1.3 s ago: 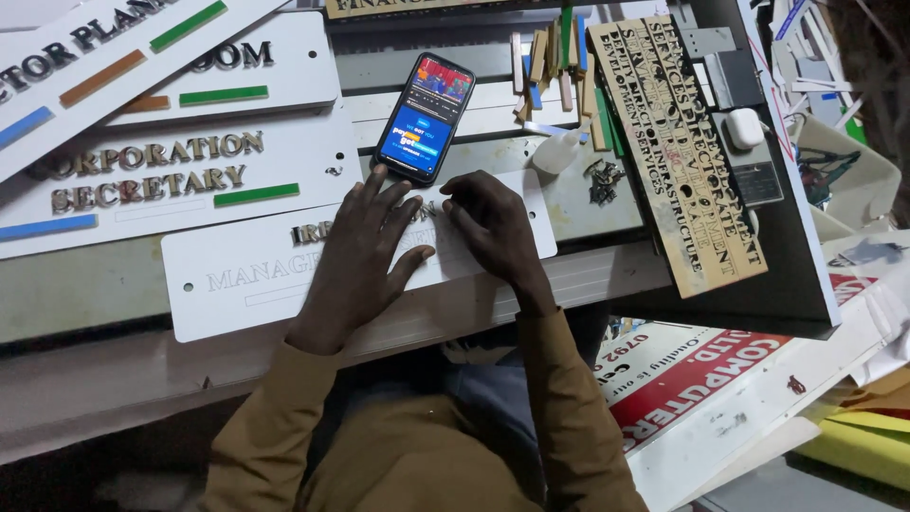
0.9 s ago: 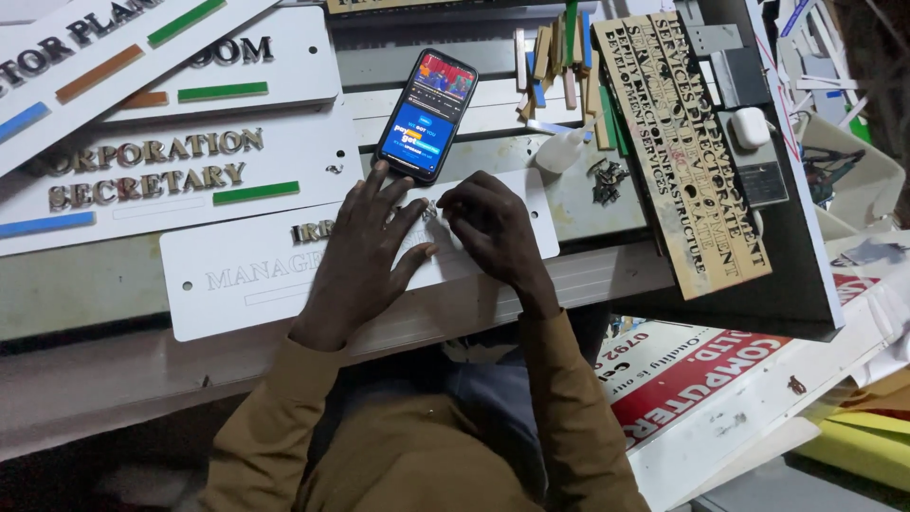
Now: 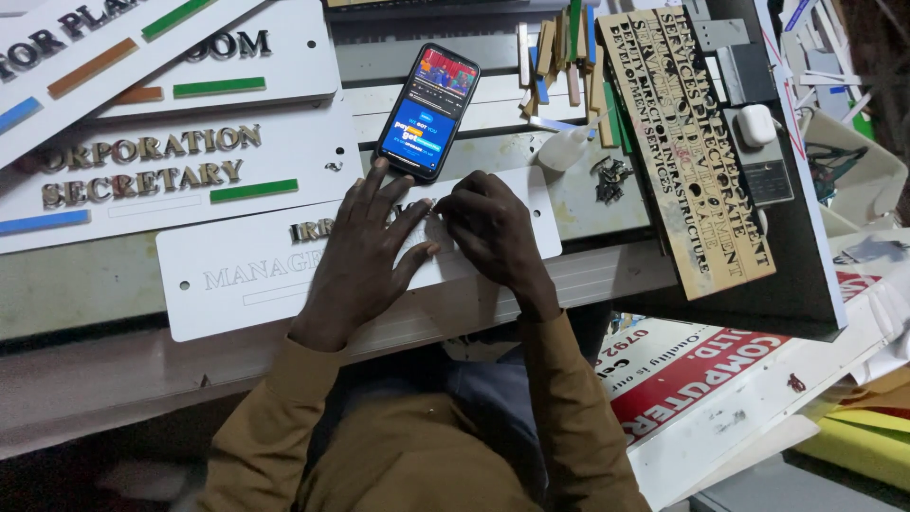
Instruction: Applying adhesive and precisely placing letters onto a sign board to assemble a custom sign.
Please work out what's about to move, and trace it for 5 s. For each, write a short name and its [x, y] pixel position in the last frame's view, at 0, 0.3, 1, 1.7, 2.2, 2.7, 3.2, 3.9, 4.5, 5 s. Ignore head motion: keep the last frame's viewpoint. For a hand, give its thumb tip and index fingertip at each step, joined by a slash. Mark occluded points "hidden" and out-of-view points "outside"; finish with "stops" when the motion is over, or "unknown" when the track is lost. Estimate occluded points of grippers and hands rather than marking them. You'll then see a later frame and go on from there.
right hand: [448, 219]/[438, 210] [446, 221]/[438, 213] [446, 222]/[435, 218] [444, 224]/[436, 222] [448, 220]/[437, 213] [451, 220]/[438, 210] [448, 222]/[439, 212] [466, 229]/[452, 198] [476, 232]/[461, 213] [484, 244]/[476, 229]

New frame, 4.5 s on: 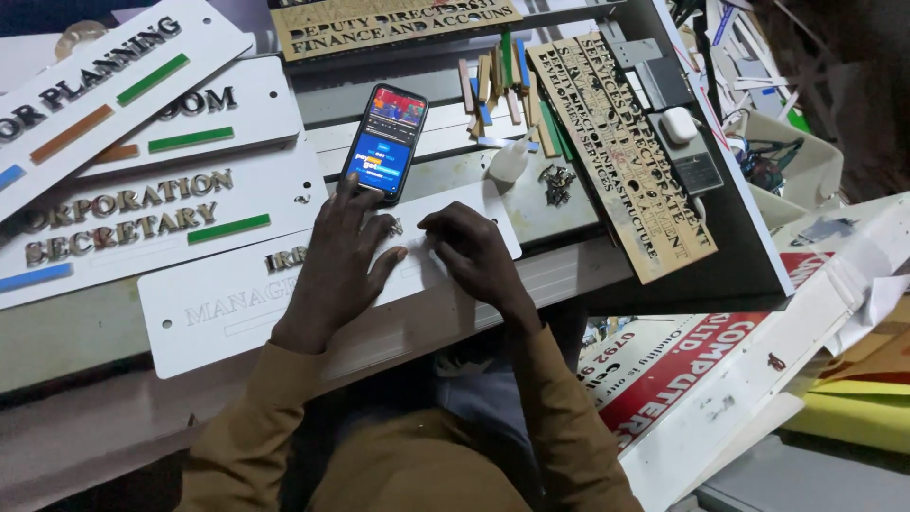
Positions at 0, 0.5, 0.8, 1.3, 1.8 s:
left hand: [408, 249]/[391, 225] [403, 259]/[387, 226] [355, 292]/[335, 259] [356, 299]/[342, 269] [368, 291]/[356, 260]
right hand: [436, 241]/[420, 224] [443, 250]/[434, 236] [420, 262]/[407, 253] [396, 268]/[383, 257] [417, 268]/[404, 256]

